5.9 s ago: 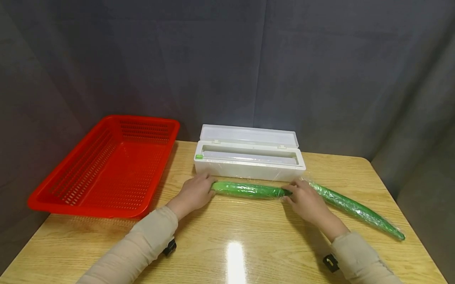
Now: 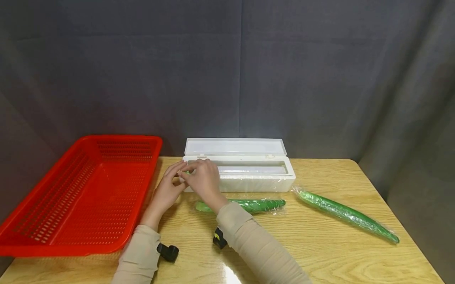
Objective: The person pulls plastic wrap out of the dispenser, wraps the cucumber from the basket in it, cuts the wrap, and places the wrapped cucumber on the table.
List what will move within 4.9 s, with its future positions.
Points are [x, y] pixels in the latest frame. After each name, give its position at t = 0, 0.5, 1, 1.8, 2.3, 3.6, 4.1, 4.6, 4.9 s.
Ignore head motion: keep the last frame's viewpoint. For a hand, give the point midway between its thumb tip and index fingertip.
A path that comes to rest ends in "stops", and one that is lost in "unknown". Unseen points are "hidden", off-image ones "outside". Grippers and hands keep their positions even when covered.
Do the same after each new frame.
small green slide cutter: [188, 173] [189, 174] [192, 174] [198, 174] [207, 173] [225, 172] [236, 172] [239, 173] [240, 173]
right hand: [185, 170] [187, 170] [190, 171] [196, 171] [204, 170] [222, 170] [232, 170] stops

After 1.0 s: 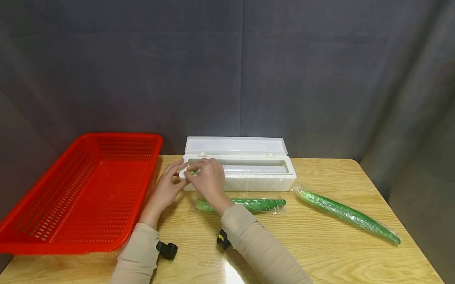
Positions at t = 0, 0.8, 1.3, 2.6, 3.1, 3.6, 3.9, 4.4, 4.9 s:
small green slide cutter: [192, 173] [198, 172] [208, 172] [225, 171] [236, 171] [239, 172] [240, 172] [242, 173] [244, 173]
right hand: [190, 169] [196, 169] [205, 169] [222, 169] [233, 169] [235, 170] [235, 169] stops

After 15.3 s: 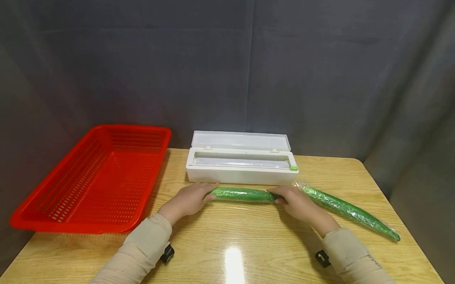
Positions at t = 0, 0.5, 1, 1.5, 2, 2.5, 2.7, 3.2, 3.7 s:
cucumber in clear plastic wrap: [244, 195] [244, 195] [243, 197] [246, 195] [249, 195] [272, 203] [285, 207] [314, 215] [333, 221]
left hand: [219, 188] [218, 190] [216, 192] [216, 188] [218, 190] [237, 194] [248, 196] [272, 200] [291, 202]
right hand: [270, 192] [272, 192] [273, 198] [275, 196] [278, 196] [302, 206] [313, 212] [343, 223] [363, 234]

